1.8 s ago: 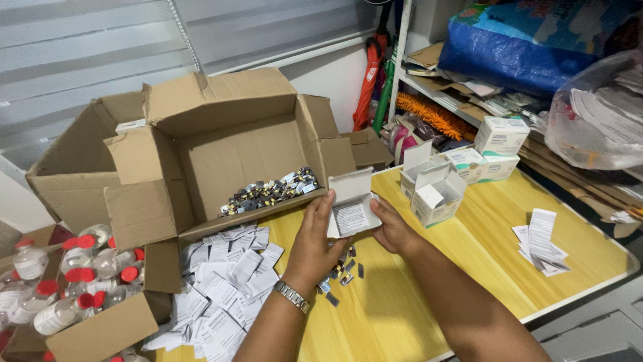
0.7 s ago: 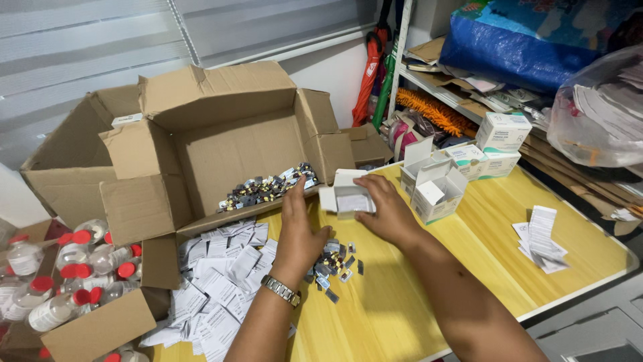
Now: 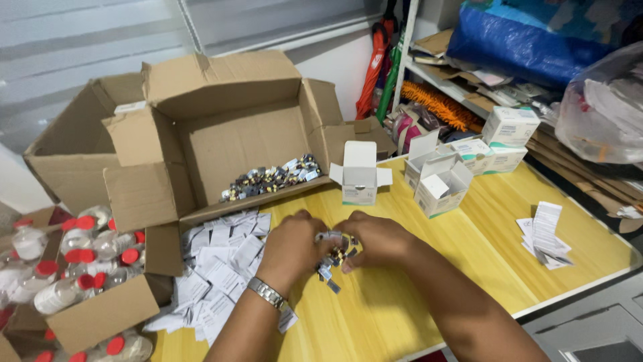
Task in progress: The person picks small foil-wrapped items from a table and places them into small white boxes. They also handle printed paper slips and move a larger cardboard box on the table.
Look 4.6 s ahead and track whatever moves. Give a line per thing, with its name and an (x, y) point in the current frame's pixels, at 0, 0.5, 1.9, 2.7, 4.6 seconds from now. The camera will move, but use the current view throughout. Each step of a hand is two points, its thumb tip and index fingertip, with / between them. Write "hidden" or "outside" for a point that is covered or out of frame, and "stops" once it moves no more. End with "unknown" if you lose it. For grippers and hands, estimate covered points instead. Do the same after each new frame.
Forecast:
small pile of foil-wrapped items: (337, 251) (327, 244) (327, 243) (319, 251) (319, 251)
handful of foil-wrapped items: hidden hidden hidden (325, 231) (353, 219)
left hand: (337, 246)/(323, 234) (319, 254)/(324, 241) (320, 236)/(326, 220) (316, 233)/(312, 222) outside
right hand: (355, 269)/(343, 235) (339, 253)/(332, 235) (337, 219)/(331, 218) (327, 231)/(327, 231) (350, 198)/(338, 203)

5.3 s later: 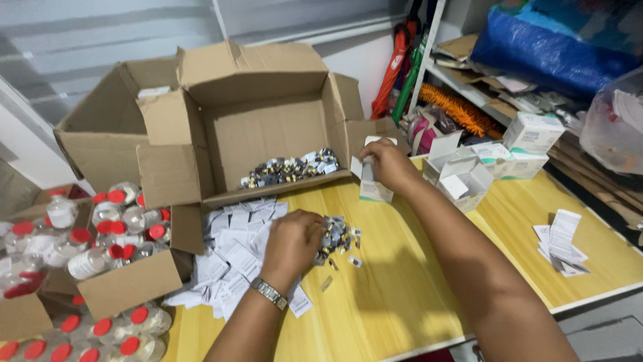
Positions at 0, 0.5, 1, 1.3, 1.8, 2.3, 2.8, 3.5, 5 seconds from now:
handful of foil-wrapped items: hidden hidden hidden (343, 228) hidden hidden hidden (356, 212) hidden
left hand: (320, 231)/(322, 224) (326, 244)/(321, 236) (327, 236)/(326, 229) (325, 232)/(323, 226) (321, 226)/(320, 222) (310, 224)/(318, 215) (307, 220)/(319, 214) (309, 220)/(321, 217) (305, 214)/(315, 211)
right hand: (376, 162)/(363, 156) (337, 244)/(338, 214) (343, 231)/(343, 231) (342, 224)/(341, 226) (339, 220)/(338, 222) (348, 211)/(342, 215) (346, 206)/(347, 209) (360, 197)/(351, 202) (345, 210)/(346, 209)

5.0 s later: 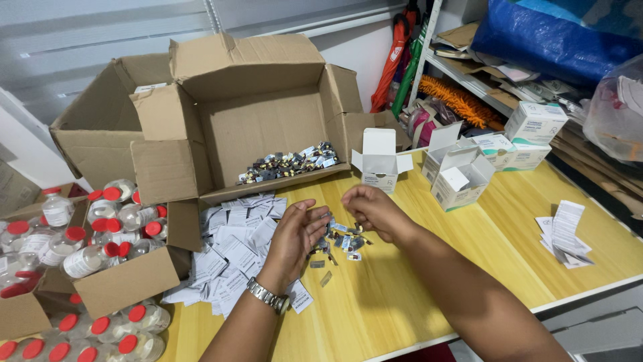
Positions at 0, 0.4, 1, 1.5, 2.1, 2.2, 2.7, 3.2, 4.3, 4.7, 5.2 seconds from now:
left hand: (303, 206)/(314, 203) (312, 212)/(315, 206) (310, 210)/(311, 204) (321, 225)/(315, 211) (327, 265)/(318, 227) (324, 281)/(322, 229) (330, 250)/(332, 240) (318, 240)/(324, 235) (323, 225)/(317, 220) (325, 224)/(318, 219) (328, 223)/(320, 217)
right hand: (344, 202)/(345, 201) (344, 230)/(345, 224) (383, 146)/(377, 140) (378, 173)/(366, 165) (372, 179)/(362, 169) (372, 224)/(359, 201) (348, 249)/(343, 232) (351, 207)/(344, 202) (345, 208)/(336, 202) (346, 206)/(340, 201) (345, 206)/(340, 208)

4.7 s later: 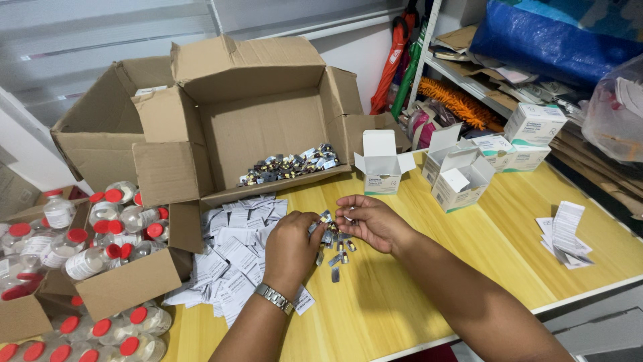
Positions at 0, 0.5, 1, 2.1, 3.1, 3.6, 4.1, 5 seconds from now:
left hand: (324, 226)/(317, 221) (327, 225)/(319, 218) (321, 227)/(317, 222) (320, 225)/(316, 221) (315, 226)/(311, 221) (311, 225)/(310, 221) (298, 237)/(302, 237) (340, 273)/(321, 248)
right hand: (345, 208)/(339, 203) (344, 208)/(339, 209) (347, 234)/(349, 230) (347, 210)/(348, 205) (376, 157)/(377, 157) (358, 173)/(346, 164) (326, 259)/(315, 232) (350, 219)/(337, 202)

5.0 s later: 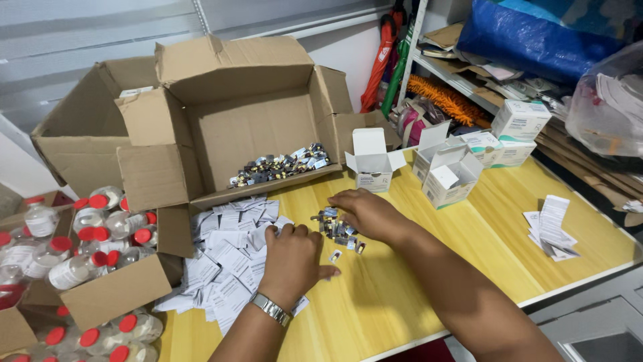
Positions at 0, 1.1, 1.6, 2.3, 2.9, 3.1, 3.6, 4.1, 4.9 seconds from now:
left hand: (334, 273)/(315, 249) (324, 255)/(311, 250) (315, 244)/(316, 243) (325, 236)/(318, 235) (317, 237)/(317, 237) stops
right hand: (343, 218)/(330, 202) (337, 221)/(332, 211) (336, 203)/(329, 204) (326, 225)/(323, 225) (338, 209)/(335, 210) (340, 220)/(338, 210) (335, 220)/(339, 218) (340, 204)/(343, 203) (354, 191)/(351, 194)

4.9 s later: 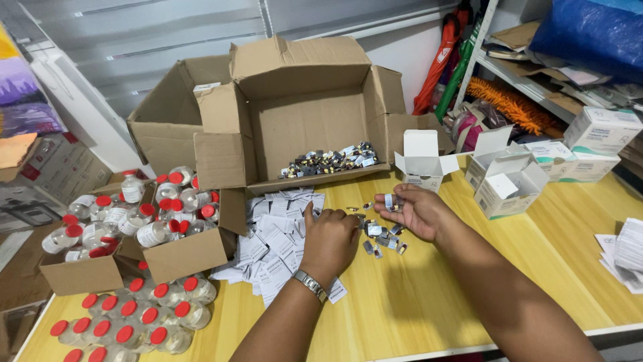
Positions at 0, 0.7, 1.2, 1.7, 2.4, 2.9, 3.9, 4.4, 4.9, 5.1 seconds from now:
handful of foil-wrapped items: (392, 203) (400, 207) (406, 209) (399, 216) hidden hidden hidden hidden hidden hidden
left hand: (357, 231)/(357, 228) (357, 231)/(356, 228) (357, 230)/(356, 229) (358, 232)/(357, 229) (357, 231)/(357, 228) (360, 230)/(360, 227) (378, 294)/(375, 293) (357, 238)/(356, 236) (361, 240)/(352, 239) (371, 262)/(354, 246)
right hand: (399, 188)/(395, 191) (394, 221)/(403, 219) (388, 220)/(389, 221) (389, 205)/(389, 207) (427, 174)/(408, 159) (417, 172)/(405, 161) (399, 254)/(396, 242) (384, 220)/(378, 210) (369, 232)/(364, 223) (367, 224)/(363, 218)

